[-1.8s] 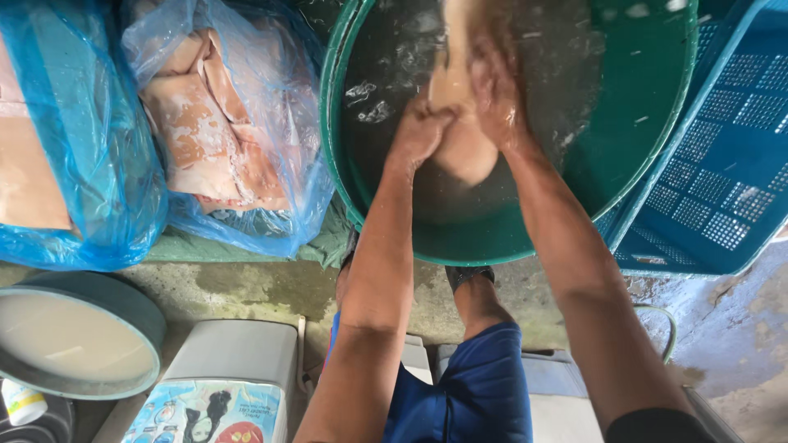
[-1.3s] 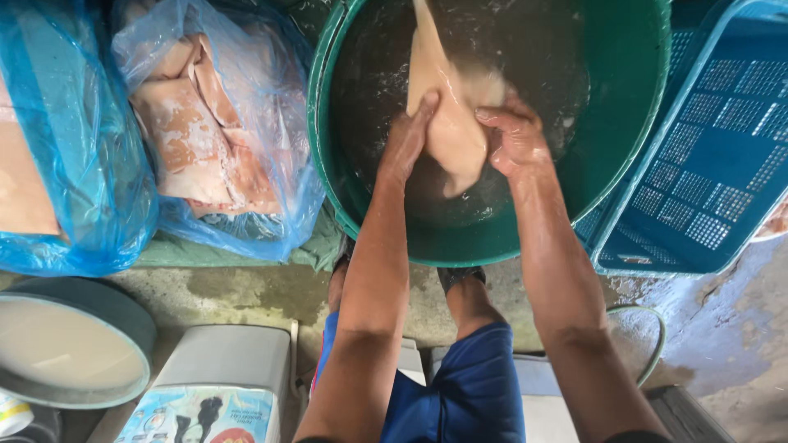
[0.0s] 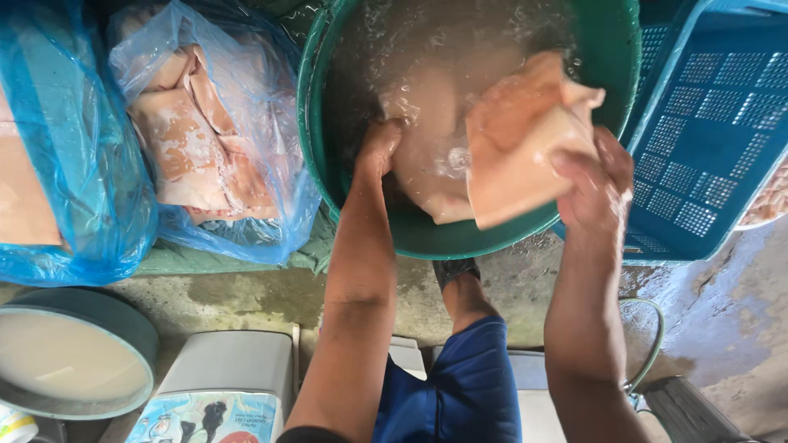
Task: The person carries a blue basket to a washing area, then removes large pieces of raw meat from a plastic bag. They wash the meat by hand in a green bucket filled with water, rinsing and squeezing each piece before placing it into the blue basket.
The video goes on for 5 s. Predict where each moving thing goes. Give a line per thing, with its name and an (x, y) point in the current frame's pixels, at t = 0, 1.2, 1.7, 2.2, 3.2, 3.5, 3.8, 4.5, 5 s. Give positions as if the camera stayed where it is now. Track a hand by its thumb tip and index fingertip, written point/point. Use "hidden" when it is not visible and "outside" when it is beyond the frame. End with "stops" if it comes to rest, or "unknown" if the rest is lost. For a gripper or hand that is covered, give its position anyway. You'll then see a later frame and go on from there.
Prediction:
bunch of raw pork skin sheets: (505, 141) (433, 129) (435, 141) (434, 149) (438, 141) (443, 139) (449, 148) (487, 185) (445, 107)
left hand: (406, 120)/(411, 116) (374, 105)/(423, 94) (385, 90)/(410, 87) (410, 90)/(419, 94) (419, 113)/(420, 119) (422, 116)/(424, 126) (429, 133)/(427, 128) (423, 107)/(422, 110) (415, 98)/(429, 97)
right hand: (568, 163)/(564, 137) (447, 116)/(449, 92) (461, 149)/(460, 131) (457, 158)/(451, 140) (437, 195)/(432, 177) (437, 200)/(433, 178) (438, 219)/(429, 203) (581, 207)/(600, 176) (461, 74)/(462, 40)

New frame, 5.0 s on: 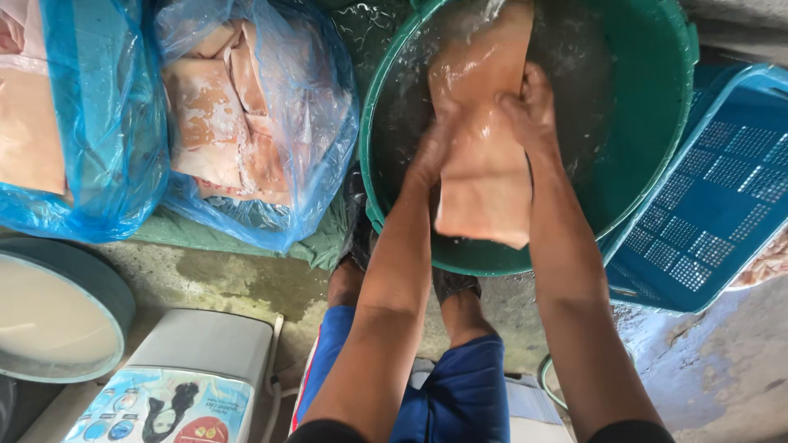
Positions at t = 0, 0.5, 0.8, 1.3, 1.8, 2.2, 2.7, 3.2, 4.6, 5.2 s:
bunch of raw pork skin sheets: (483, 129) (474, 167) (502, 123) (455, 128) (502, 140) (582, 157) (484, 131) (487, 151) outside (740, 299)
left hand: (459, 116)/(468, 117) (475, 133)/(469, 130) (490, 151)/(480, 140) (469, 136)/(451, 124) (476, 153)/(453, 123) (516, 202)/(501, 191) (457, 142)/(445, 149) (465, 172)/(454, 178) outside (740, 321)/(727, 300)
right hand: (504, 101)/(510, 69) (474, 144)/(493, 116) (512, 210)/(549, 144) (454, 183)/(449, 173) (527, 167)/(540, 164) (624, 239)/(656, 217) (490, 150)/(508, 147) (511, 182)/(510, 176) outside (783, 333)/(771, 316)

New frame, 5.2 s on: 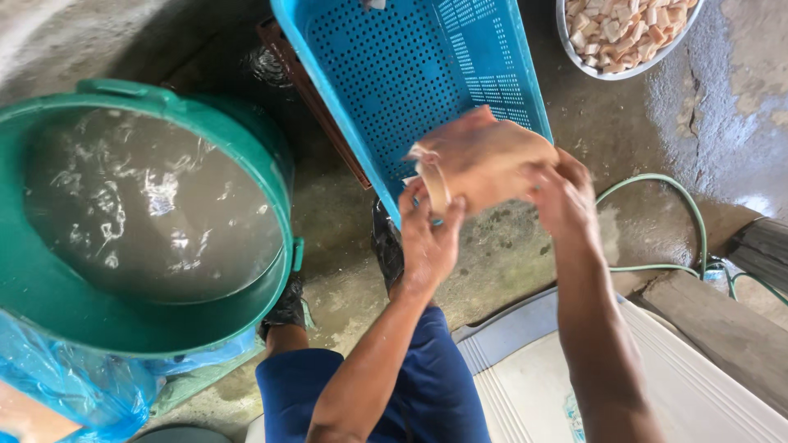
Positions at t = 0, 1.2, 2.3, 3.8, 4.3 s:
bunch of raw pork skin sheets: (483, 160) (419, 64) (340, 117) hidden hidden
left hand: (460, 200)/(449, 183) (440, 103)/(433, 65) (216, 209)/(200, 203) (190, 196)/(188, 184) (156, 217)/(176, 184)
right hand: (532, 165)/(525, 150) (449, 96)/(458, 76) (213, 178)/(210, 151) (257, 160)/(260, 129) (231, 186)/(229, 175)

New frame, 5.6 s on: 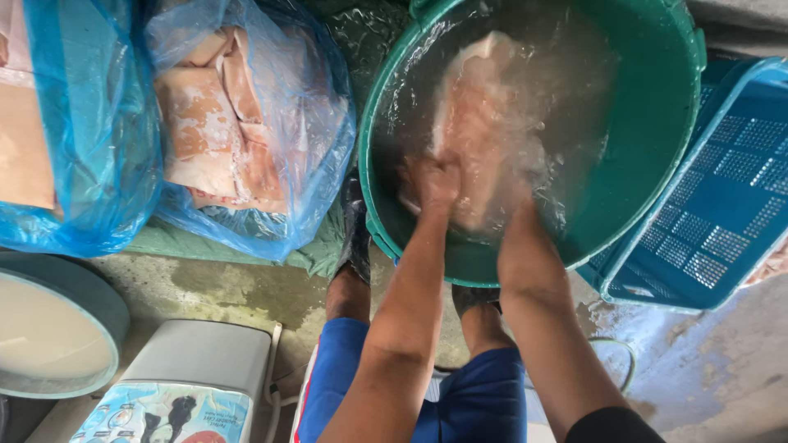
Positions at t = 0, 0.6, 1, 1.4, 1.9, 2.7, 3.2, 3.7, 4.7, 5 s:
bunch of red-spotted pork skin sheets: (480, 129) (524, 135) (578, 143) (521, 156) (481, 155) (462, 151) (447, 151) (474, 159) (457, 149) (513, 193)
left hand: (449, 158)/(435, 157) (444, 134)/(435, 125) (454, 148)/(453, 147) (465, 150)/(475, 157) (446, 146)/(446, 154) (431, 145)/(448, 148) (429, 150)/(446, 152) (420, 136)/(452, 132) (461, 199)/(444, 173) (506, 214)/(483, 176)
right hand: (473, 137)/(499, 112) (609, 189)/(623, 177) (710, 225)/(744, 208) (563, 234)/(587, 221) (518, 71)/(534, 58) (476, 135)/(480, 115) (459, 144)/(481, 116) (502, 157)/(497, 132) (467, 172)/(470, 167) (529, 210)/(554, 171)

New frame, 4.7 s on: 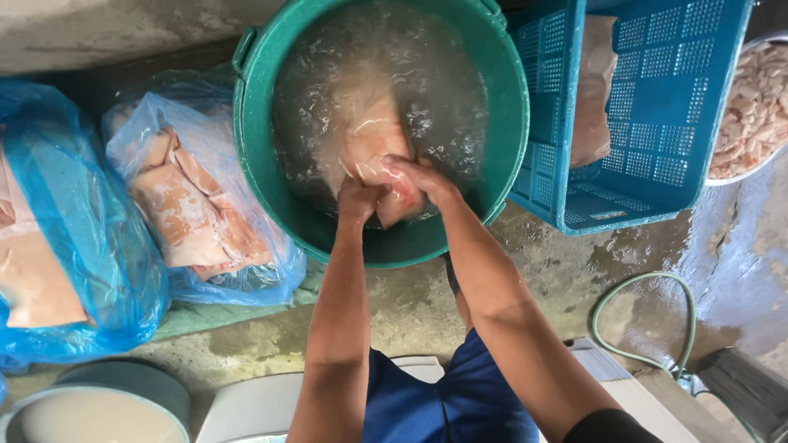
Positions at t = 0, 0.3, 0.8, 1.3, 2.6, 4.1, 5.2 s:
bunch of red-spotted pork skin sheets: (372, 145) (397, 166) (569, 168) outside (532, 88) hidden hidden
left hand: (390, 187)/(371, 170) (393, 186)/(366, 162) (565, 233)/(518, 177) outside (562, 160)/(535, 125) (363, 151)/(348, 153) (364, 101)/(369, 102)
right hand: (387, 161)/(398, 156) (415, 175)/(429, 133) (605, 202)/(623, 143) outside (534, 150)/(549, 126) (420, 113)/(426, 92) (454, 135)/(438, 101)

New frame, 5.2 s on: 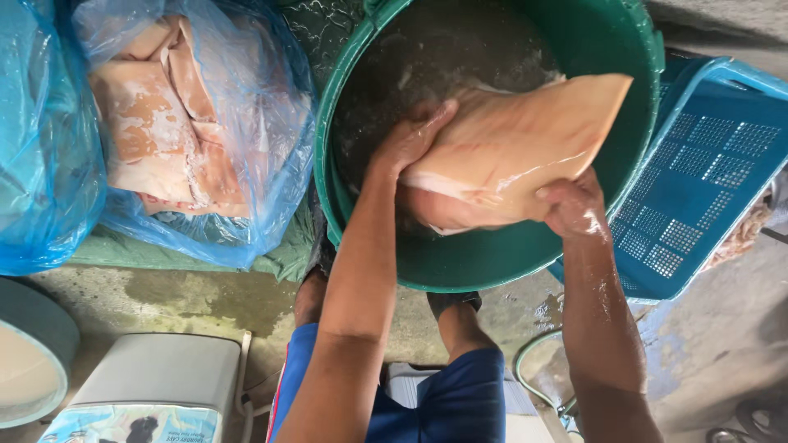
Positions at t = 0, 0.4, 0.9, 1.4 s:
tan pork skin sheets: (511, 150) (466, 140) (447, 117) (437, 89)
left hand: (448, 104)/(440, 103) (428, 121)/(427, 128) (434, 139)/(437, 120) (403, 104)/(403, 96)
right hand: (542, 186)/(534, 141) (502, 141)/(500, 136) (487, 180)/(505, 163) (428, 195)/(432, 171)

